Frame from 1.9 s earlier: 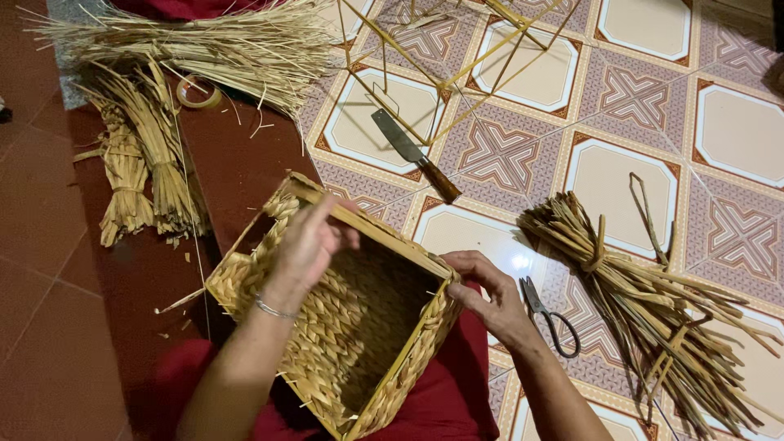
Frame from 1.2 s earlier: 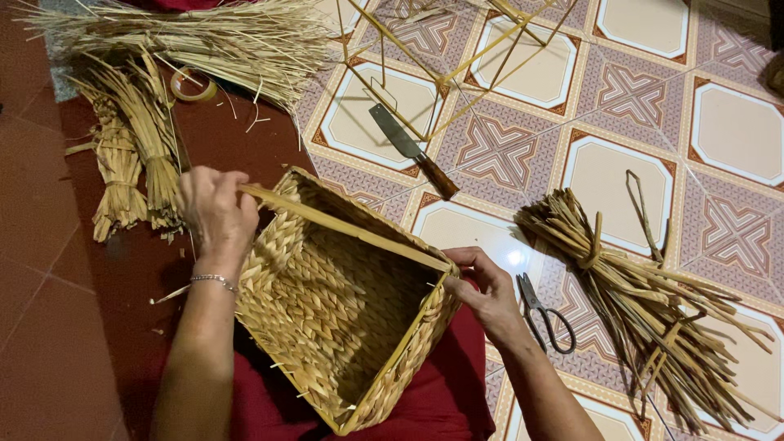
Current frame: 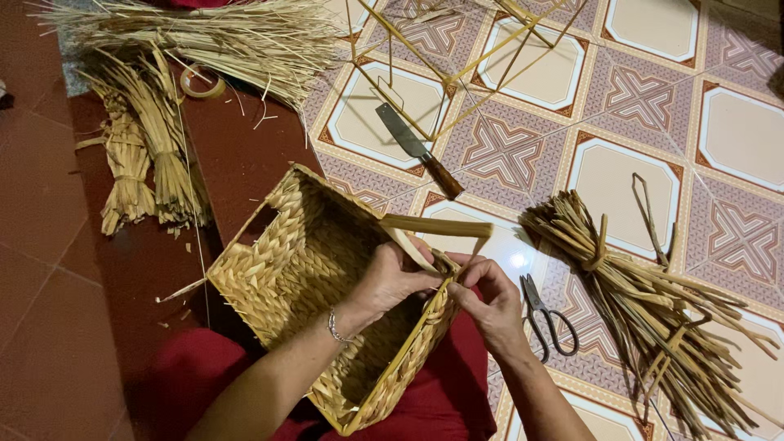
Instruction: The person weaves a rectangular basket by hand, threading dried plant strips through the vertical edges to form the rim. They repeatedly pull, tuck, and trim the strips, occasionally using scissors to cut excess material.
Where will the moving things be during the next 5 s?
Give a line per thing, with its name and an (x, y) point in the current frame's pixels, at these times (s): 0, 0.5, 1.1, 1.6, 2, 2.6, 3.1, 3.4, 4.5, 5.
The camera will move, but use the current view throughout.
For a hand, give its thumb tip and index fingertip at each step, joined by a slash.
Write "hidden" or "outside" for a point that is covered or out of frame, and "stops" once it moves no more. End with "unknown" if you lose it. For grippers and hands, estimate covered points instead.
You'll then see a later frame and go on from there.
woven rectangular basket: (328, 294) (328, 294) (327, 296) (330, 294) (331, 293) (328, 295) (329, 294) (328, 294) (331, 292) (343, 285)
flat dried plant strip: (423, 228) (416, 232) (433, 234) (425, 233) (428, 247) (495, 289) (491, 296) (479, 306) (465, 308) (475, 326)
left hand: (440, 279)/(427, 260) (442, 277)/(438, 267) (443, 280)/(439, 276) (443, 291)/(445, 279) (445, 293)/(444, 276) (446, 295)/(437, 268) (446, 302)/(437, 299) (446, 296)/(433, 301) (442, 293)/(438, 292) (447, 295)/(437, 296)
right hand: (453, 289)/(468, 286) (451, 291)/(455, 281) (449, 292)/(452, 281) (452, 291)/(460, 287) (460, 293)/(463, 290) (553, 359)/(563, 359) (483, 313)/(487, 310) (528, 344)/(533, 354) (468, 321)/(472, 327) (485, 355)/(487, 359)

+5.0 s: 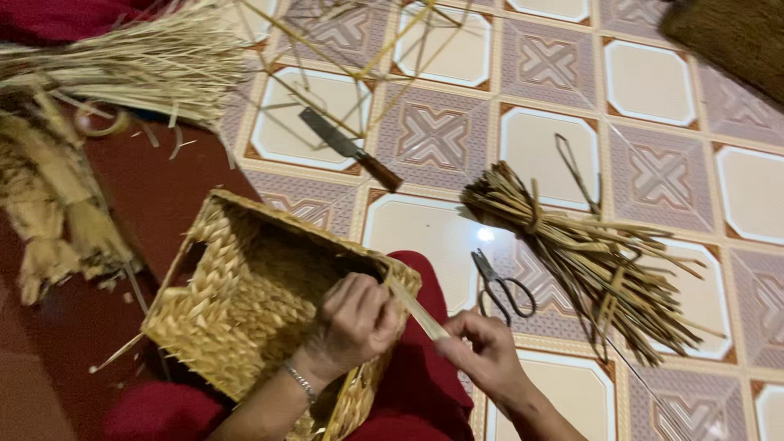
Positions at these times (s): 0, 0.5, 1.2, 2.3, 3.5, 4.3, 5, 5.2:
woven rectangular basket: (279, 309) (273, 324) (278, 321) (274, 318) stops
flat dried plant strip: (424, 318) (382, 321) (264, 248) (342, 283) (359, 280) (362, 275) (374, 271) (371, 260)
left hand: (390, 295)/(380, 297) (346, 274)/(367, 280) (207, 227)/(150, 223) (365, 288)/(363, 284) (372, 294)/(378, 284) (371, 293)/(381, 277) (380, 291)/(385, 293) (375, 280)/(384, 289)
right hand: (439, 344)/(443, 346) (403, 281)/(394, 254) (390, 299)/(391, 256) (385, 302)/(391, 256) (385, 308)/(403, 263) (380, 309)/(382, 283) (381, 304)/(381, 283) (389, 303)/(386, 281)

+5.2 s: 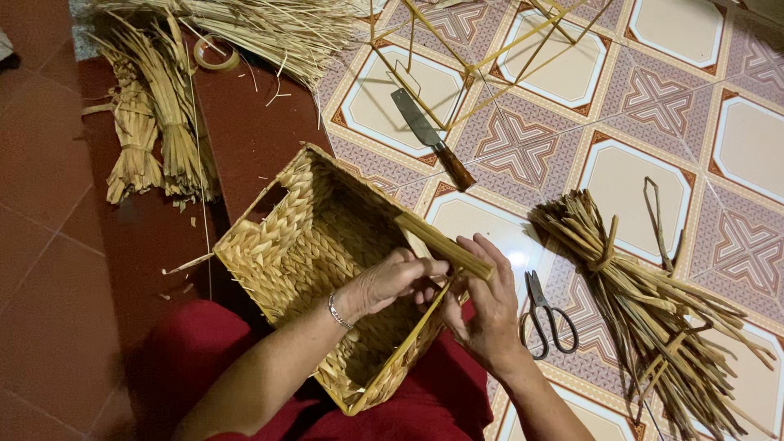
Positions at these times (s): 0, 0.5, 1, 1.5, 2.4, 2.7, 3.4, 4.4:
flat dried plant strip: (443, 247) (479, 320) (499, 341) (463, 308) (470, 339) (440, 335) (369, 248) (366, 219)
left hand: (440, 268)/(446, 279) (447, 284)/(451, 286) (448, 289)/(448, 279) (452, 300)/(440, 302) (458, 296)/(441, 297) (437, 272)/(438, 287) (372, 241)/(379, 257) (347, 192)/(347, 175)
right hand: (453, 292)/(458, 270) (521, 361)/(525, 358) (547, 397)/(554, 384) (462, 318)/(469, 330) (482, 349)/(470, 351) (473, 279)/(465, 251) (459, 278)/(464, 252) (448, 300)/(461, 250)

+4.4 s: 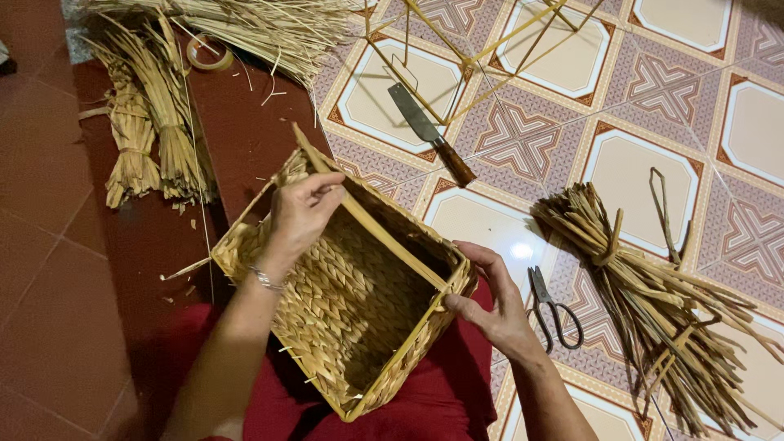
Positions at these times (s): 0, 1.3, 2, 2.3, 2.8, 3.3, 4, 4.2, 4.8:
flat dried plant strip: (363, 218) (419, 271) (420, 269) (431, 272) (460, 309) (495, 344) (458, 302) (459, 304) (460, 335)
left hand: (343, 190)/(343, 173) (428, 286)/(430, 271) (425, 288)/(433, 263) (429, 289)/(437, 266) (433, 295)/(443, 279) (439, 300)/(444, 283) (438, 309)/(439, 275) (433, 308)/(436, 278) (439, 319)/(446, 296)
right hand: (446, 300)/(460, 249) (440, 301)/(474, 259) (454, 306)/(460, 293) (451, 302)/(456, 295) (491, 333)/(491, 328) (548, 394)/(553, 393) (464, 316)/(464, 323) (461, 319)/(479, 335) (462, 353)/(464, 353)

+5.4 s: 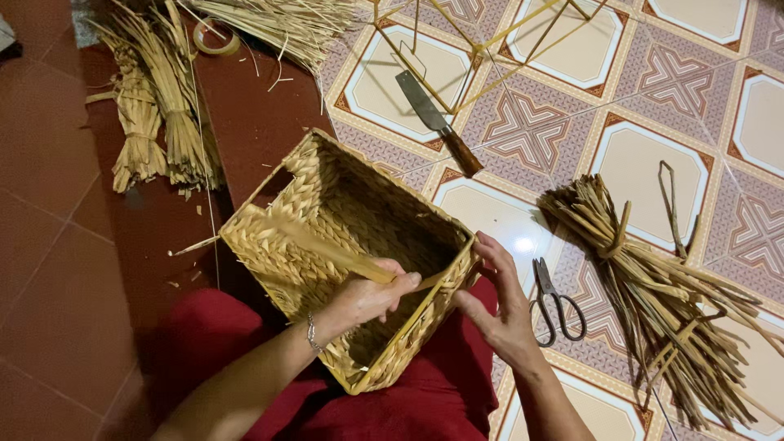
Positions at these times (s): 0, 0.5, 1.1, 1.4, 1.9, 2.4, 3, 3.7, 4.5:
flat dried plant strip: (349, 260) (341, 257) (352, 263) (346, 285) (439, 296) (446, 306) (480, 328) (344, 321) (418, 372)
left hand: (415, 279)/(407, 294) (406, 278)/(397, 293) (403, 308)/(388, 322) (399, 315)/(402, 318) (423, 322)/(415, 309) (419, 308)/(429, 271) (442, 317)/(434, 291) (416, 272)/(405, 292) (435, 317)/(444, 295)
right hand: (457, 296)/(477, 246) (450, 286)/(480, 239) (430, 314)/(420, 300) (439, 303)/(430, 312) (444, 307)/(447, 321) (453, 313)/(458, 327) (495, 357)/(496, 366) (456, 299)/(455, 279) (449, 291)/(450, 279)

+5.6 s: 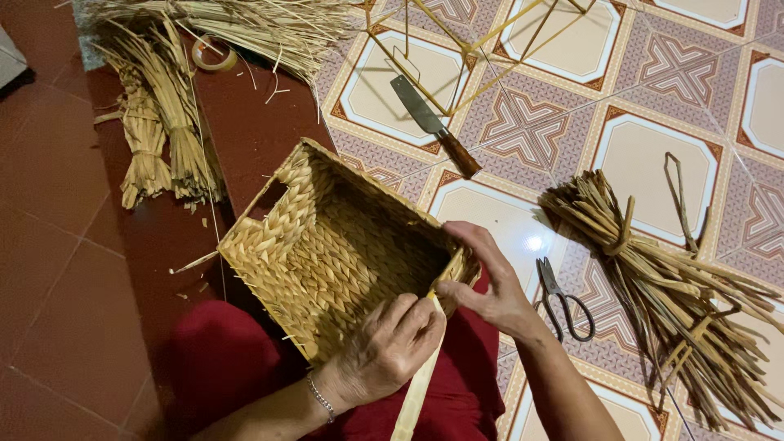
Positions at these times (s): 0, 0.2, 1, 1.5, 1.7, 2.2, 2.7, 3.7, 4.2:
flat dried plant strip: (420, 380) (419, 377) (414, 370) (362, 229) (378, 250) (387, 265) (432, 294) (430, 304) (438, 306)
black scissors: (560, 299) (560, 299) (560, 299) (560, 299) (560, 299) (560, 299) (560, 299) (546, 316) (461, 314)
left hand: (430, 332)/(439, 312) (426, 332)/(437, 310) (432, 312)/(435, 297) (399, 280)/(404, 289) (396, 285)/(401, 295) (398, 298)/(387, 311) (432, 300)/(440, 276) (427, 292)/(431, 286) (431, 291)/(437, 294)
right hand: (440, 289)/(446, 230) (442, 288)/(440, 241) (435, 303)/(447, 277) (446, 292)/(443, 264) (464, 283)/(469, 266) (430, 316)/(428, 306) (525, 302)/(526, 298) (536, 319)/(558, 307) (455, 331)/(483, 287)

